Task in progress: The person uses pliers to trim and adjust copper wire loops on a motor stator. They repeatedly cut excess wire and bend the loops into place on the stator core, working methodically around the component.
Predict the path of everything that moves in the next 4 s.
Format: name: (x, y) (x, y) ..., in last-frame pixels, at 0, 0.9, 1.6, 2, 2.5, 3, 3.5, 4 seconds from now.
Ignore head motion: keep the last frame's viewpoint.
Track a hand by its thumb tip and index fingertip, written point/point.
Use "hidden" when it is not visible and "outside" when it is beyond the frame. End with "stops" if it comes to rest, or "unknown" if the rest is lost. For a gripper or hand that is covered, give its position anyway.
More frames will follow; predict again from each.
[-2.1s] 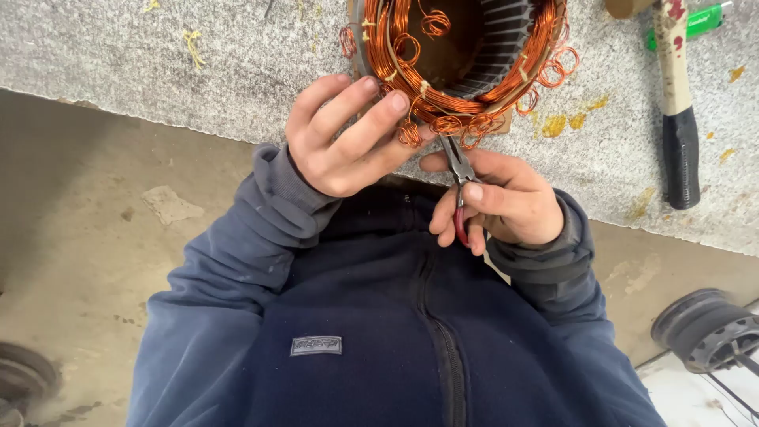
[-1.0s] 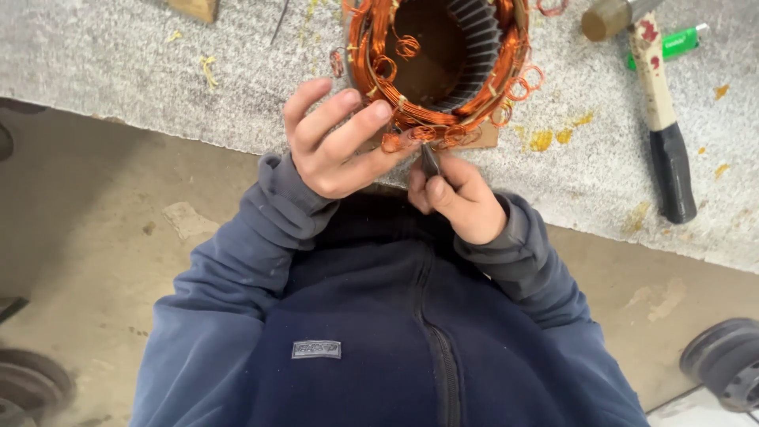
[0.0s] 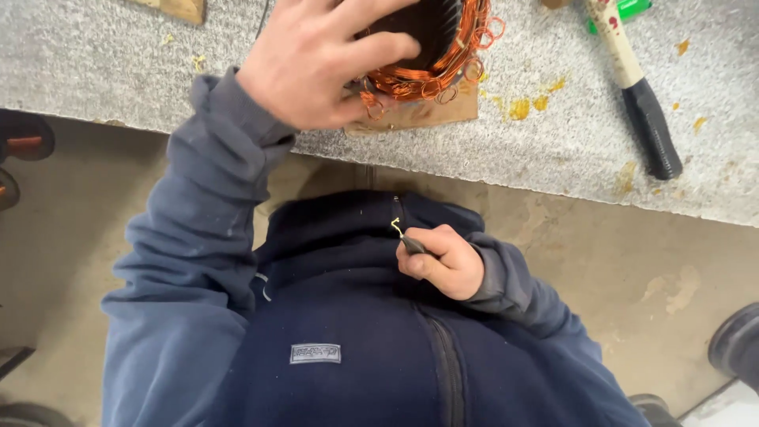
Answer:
copper-wound motor stator: (415, 26) (386, 53) (386, 53) (386, 53) (417, 68) (401, 58) (295, 50) (398, 91)
red-handled needle-nose pliers: (414, 246) (398, 235) (412, 231) (458, 179) (425, 199) (395, 192) (396, 179) (426, 171)
left hand: (366, 89)/(394, 55) (319, 202)/(319, 199) (165, 84)/(159, 46) (276, 103)/(254, 43) (306, 119)/(323, 41) (290, 90)/(283, 26) (202, 53)/(225, 16) (290, 112)/(300, 49)
right hand: (409, 262)/(409, 270) (392, 252)/(366, 240) (403, 244)/(381, 236) (447, 187)/(442, 154) (412, 204)/(420, 160) (392, 193)/(395, 147) (387, 188)/(376, 142) (407, 183)/(428, 124)

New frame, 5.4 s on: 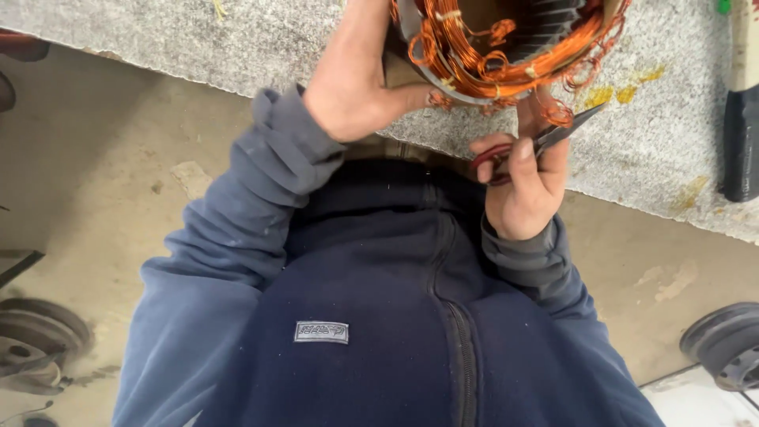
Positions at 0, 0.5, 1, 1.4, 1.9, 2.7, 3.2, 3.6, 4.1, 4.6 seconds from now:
copper-wound motor stator: (504, 30) (476, 32) outside outside outside outside outside outside outside (481, 0)
red-handled needle-nose pliers: (543, 140) (601, 133) (584, 57) (560, 50) (530, 32) (509, 198) (505, 127) (509, 125) (505, 114) (474, 112)
left hand: (432, 99)/outside (395, 112)/(341, 13) (460, 81)/(485, 31) (482, 69)/(490, 31) (471, 65)/(471, 38) (407, 105)/(410, 91) (444, 107)/(443, 94) (440, 115)/(437, 101) (409, 100)/(424, 88) (425, 90)/(467, 51)
right hand: (531, 139)/(544, 98) (574, 124)/(582, 99) (555, 52)/(557, 8) (541, 70)/(527, 27) (522, 40)/(529, 10) (500, 213)/(482, 188) (511, 143)/(480, 131) (519, 144)/(486, 136) (503, 131)/(484, 130) (465, 111)/(459, 63)

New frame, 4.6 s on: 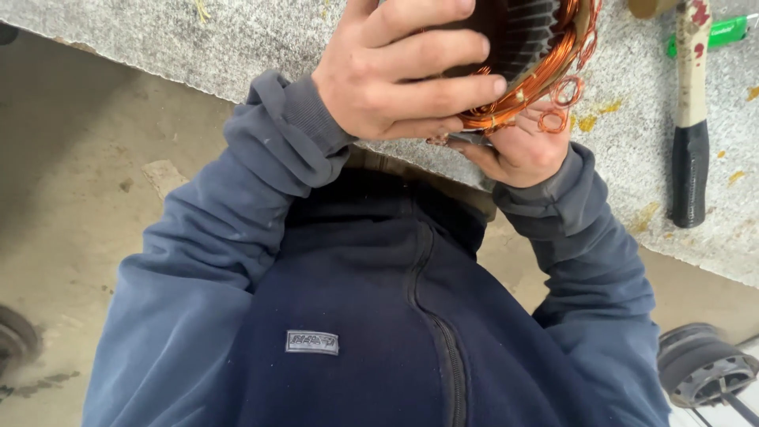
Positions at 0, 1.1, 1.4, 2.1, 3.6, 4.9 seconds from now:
copper-wound motor stator: (504, 42) (525, 10) (525, 10) (525, 10) (489, 45) (467, 41)
red-handled needle-nose pliers: (474, 139) (424, 200) (451, 194) (493, 177) (526, 177) (495, 164)
short pale yellow string piece: hidden (397, 223) (323, 129) hidden hidden hidden
left hand: (436, 116)/(483, 85) (392, 208)/(413, 196) (330, 104)/(323, 121) (257, 9)/outside (443, 117)/(483, 117) (473, 163)/(485, 159)
right hand: (464, 136)/(466, 91) (415, 221)/(412, 195) (443, 211)/(424, 183) (491, 180)/(476, 174) (484, 156)/(500, 148) (496, 179)/(482, 185)

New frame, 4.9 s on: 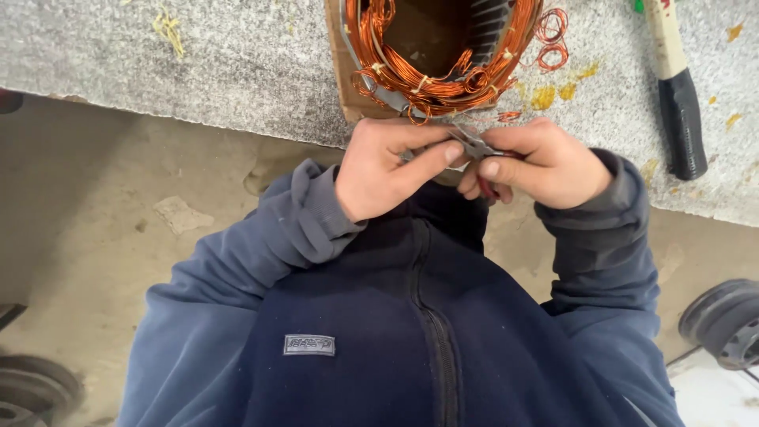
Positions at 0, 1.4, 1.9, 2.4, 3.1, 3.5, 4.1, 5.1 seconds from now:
copper-wound motor stator: (436, 38) (436, 38) (436, 38) (433, 29) (442, 32) (446, 32) (433, 8) (464, 10)
red-handled needle-nose pliers: (482, 149) (483, 134) (465, 125) (461, 136) (463, 141) (460, 142) (455, 134) (411, 207)
left hand: (452, 150)/(466, 145) (451, 138)/(456, 136) (429, 142)/(431, 132) (386, 132)/(440, 76) (390, 125)/(433, 87) (392, 121)/(443, 85) (393, 113)/(445, 105) (357, 138)/(378, 96)
right hand: (484, 165)/(472, 172) (495, 144)/(472, 153) (468, 149)/(480, 146) (432, 151)/(444, 122) (450, 145)/(447, 112) (445, 147)/(429, 101) (447, 141)/(450, 116) (403, 220)/(407, 210)

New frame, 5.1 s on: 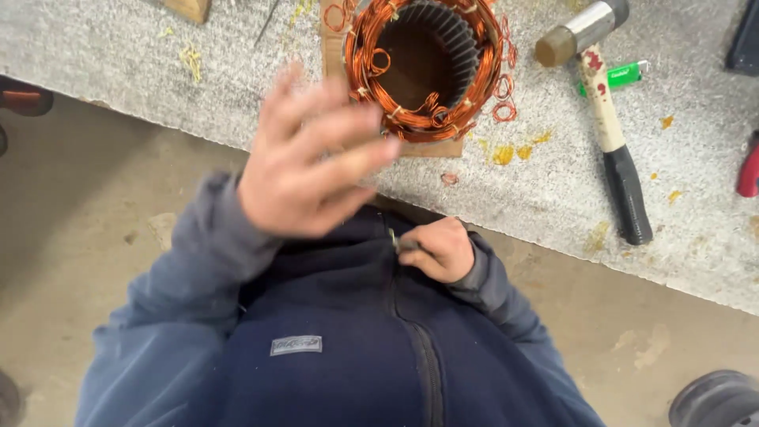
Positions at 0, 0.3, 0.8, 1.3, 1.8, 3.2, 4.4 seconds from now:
red-handled needle-nose pliers: (409, 244) (397, 240) (474, 225) (547, 160) (540, 157) stops
left hand: (371, 179)/(393, 145) (375, 252)/(388, 228) (307, 146)/(306, 142) (214, 90)/(231, 68) (412, 189)/(444, 172) (418, 181)/(419, 170) (415, 185)/(425, 165)
right hand: (401, 257)/(405, 248) (391, 256)/(391, 240) (465, 235)/(465, 218) (533, 177)/(550, 168) (443, 202)/(452, 202) (439, 184)/(444, 179) (432, 184)/(438, 175)

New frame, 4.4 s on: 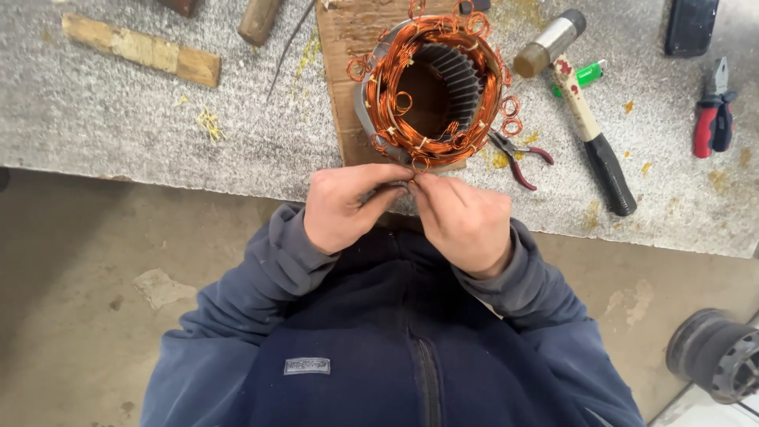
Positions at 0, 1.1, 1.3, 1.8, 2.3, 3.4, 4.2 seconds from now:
left hand: (399, 190)/(405, 170) (401, 183)/(404, 171) (400, 180)/(405, 166) (400, 177)/(410, 158) (397, 183)/(410, 163) (411, 174)/(404, 163) (394, 181)/(415, 169)
right hand: (415, 187)/(420, 178) (421, 192)/(416, 179) (417, 180)/(420, 169) (422, 170)/(427, 159) (421, 178)/(435, 165) (419, 171)/(426, 154) (429, 170)/(438, 166)

